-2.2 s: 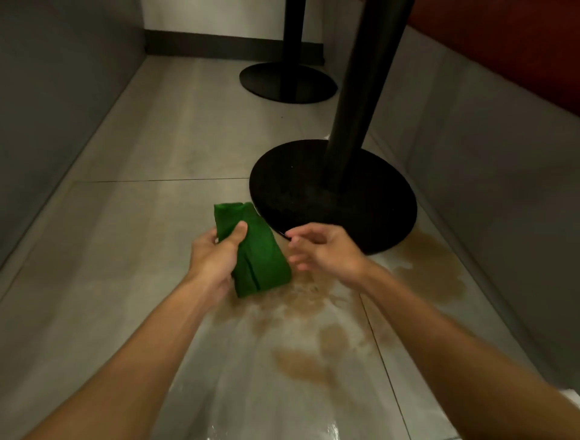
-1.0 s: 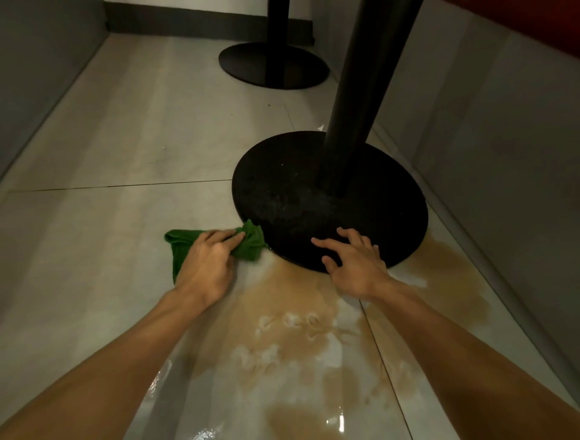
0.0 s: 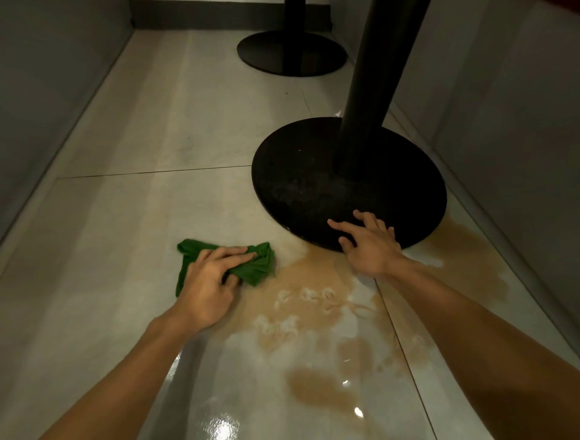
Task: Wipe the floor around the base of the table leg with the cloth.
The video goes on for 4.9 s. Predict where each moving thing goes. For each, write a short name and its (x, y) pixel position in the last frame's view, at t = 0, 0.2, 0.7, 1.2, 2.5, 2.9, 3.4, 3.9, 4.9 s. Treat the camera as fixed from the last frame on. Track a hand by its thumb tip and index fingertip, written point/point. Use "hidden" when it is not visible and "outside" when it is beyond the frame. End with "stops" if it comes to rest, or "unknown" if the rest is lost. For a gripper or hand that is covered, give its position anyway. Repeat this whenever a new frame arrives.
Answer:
green cloth: (224, 263) (210, 303) (207, 275) (258, 381) (224, 325) (242, 356) (213, 334) (272, 405) outside
left hand: (234, 274)/(254, 250) (230, 316)/(244, 283) (224, 276)/(233, 254) (297, 420)/(303, 364) (248, 337)/(260, 307) (271, 380)/(279, 338) (242, 332)/(245, 302) (303, 427)/(312, 379) outside
right hand: (341, 237)/(330, 218) (341, 239)/(330, 218) (341, 240)/(331, 220) (341, 241)/(331, 221) (343, 242)/(332, 221) (341, 241)/(331, 220) (351, 276)/(339, 262) (356, 282)/(339, 265) (357, 302)/(338, 282)

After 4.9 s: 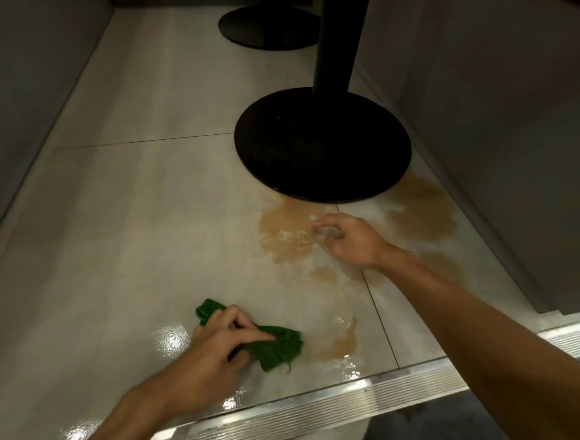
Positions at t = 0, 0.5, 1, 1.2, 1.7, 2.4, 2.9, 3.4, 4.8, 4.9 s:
green cloth: (251, 337) (287, 262) (404, 272) (379, 315) (360, 325) (251, 324) (257, 354) (280, 342) (256, 250) (257, 228)
left hand: (258, 348)/(285, 333) (275, 237)/(291, 226) (237, 280)/(243, 259) (237, 279)/(243, 259) (234, 276)/(243, 258) (225, 263)/(240, 251) (147, 299)/(169, 268) (149, 298)/(171, 269) (201, 163)/(231, 185) (180, 163)/(236, 189)
right hand: (325, 237)/(310, 223) (282, 260)/(281, 237) (401, 285)/(404, 280) (358, 327)/(367, 295) (350, 348)/(351, 300) (245, 357)/(225, 318) (271, 381)/(235, 370) (288, 373)/(255, 347) (260, 238)/(248, 241) (266, 206)/(249, 205)

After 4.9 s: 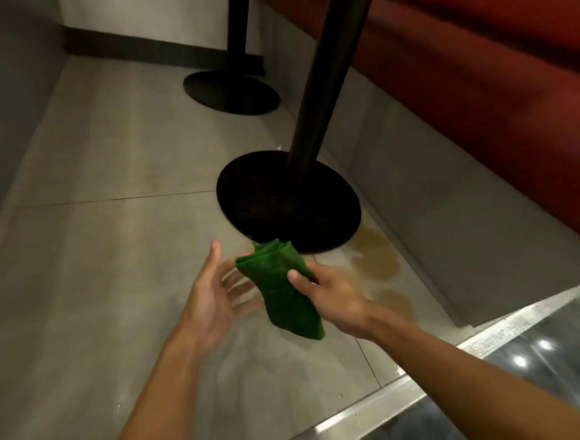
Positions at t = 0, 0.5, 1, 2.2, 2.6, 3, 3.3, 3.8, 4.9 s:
green cloth: (283, 288) (259, 264) (215, 234) (262, 256) (236, 242) (258, 280) (242, 262) (269, 304) (284, 313)
left hand: (222, 240)/(256, 255) (259, 242)/(265, 246) (232, 239)/(229, 228) (285, 261)/(286, 252) (250, 245)/(249, 237) (272, 286)/(267, 277) (257, 262)/(249, 258) (284, 303)/(274, 316) (293, 308)/(296, 309)
right hand: (289, 270)/(274, 270) (272, 240)/(262, 235) (306, 234)/(298, 225) (304, 236)/(296, 225) (305, 235)/(297, 226) (305, 239)/(297, 226) stops

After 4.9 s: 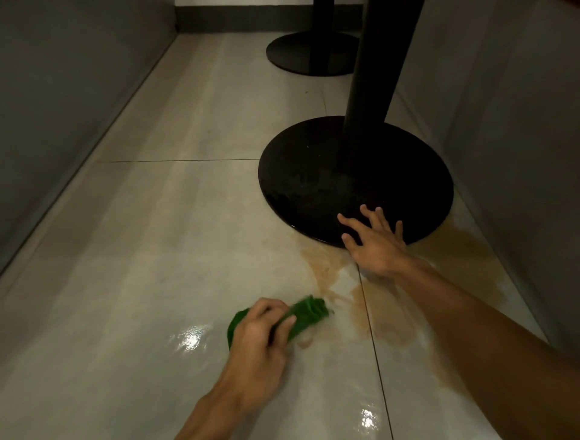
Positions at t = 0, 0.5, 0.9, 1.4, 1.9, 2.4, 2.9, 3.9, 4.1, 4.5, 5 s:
green cloth: (279, 320) (248, 273) (238, 285) (221, 264) (250, 257) (273, 353) (296, 353) (323, 365) (264, 312) (350, 386) (370, 393)
left hand: (291, 316)/(298, 319) (262, 275)/(245, 244) (245, 264)/(229, 261) (224, 240)/(220, 237) (264, 255)/(267, 236) (293, 362)/(291, 337) (317, 366)/(309, 361) (340, 375)/(338, 362) (271, 310)/(267, 302) (379, 414)/(373, 393) (372, 392)/(371, 367)
right hand: (345, 233)/(342, 212) (345, 233)/(341, 212) (345, 232)/(341, 212) (345, 232)/(341, 212) (329, 240)/(320, 226) (333, 243)/(321, 226) (333, 246)/(321, 225) (333, 247)/(321, 227) (336, 250)/(322, 227) (351, 253)/(335, 247) (350, 420)/(345, 370)

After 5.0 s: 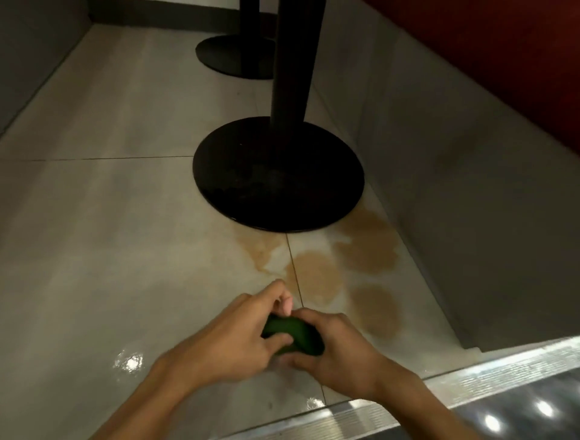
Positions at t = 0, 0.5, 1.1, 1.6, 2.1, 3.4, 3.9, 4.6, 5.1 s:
green cloth: (293, 335) (406, 277) (373, 321) (395, 299) (330, 299) (295, 322) (335, 308) (399, 327) (274, 362)
left hand: (294, 334)/(291, 313) (279, 295)/(280, 270) (269, 291)/(273, 274) (265, 291)/(270, 271) (263, 290)/(267, 268) (245, 274)/(261, 264) stops
right hand: (278, 359)/(274, 323) (413, 295)/(415, 277) (360, 333)/(357, 301) (388, 304)/(396, 287) (338, 304)/(334, 294) (298, 341)/(276, 314) (322, 323)/(318, 296) (394, 342)/(386, 318) (255, 390)/(246, 363)

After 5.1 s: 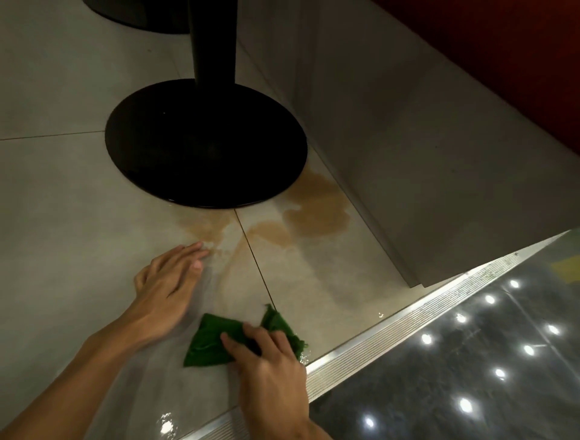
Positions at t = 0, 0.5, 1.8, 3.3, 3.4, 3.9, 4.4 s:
green cloth: (243, 340) (245, 214) (265, 348) (209, 359) (198, 360) (176, 262) (94, 205)
left hand: (195, 262)/(210, 247) (155, 269)/(167, 253) (147, 266)/(161, 250) (169, 301)/(192, 275) (189, 336)/(221, 293) (186, 265)/(196, 248) (117, 219)/(112, 187)
right hand: (227, 372)/(213, 349) (258, 221)/(245, 211) (278, 364)/(257, 362) (215, 360)/(193, 355) (210, 344)/(193, 336) (192, 236)/(182, 223) (239, 194)/(229, 182)

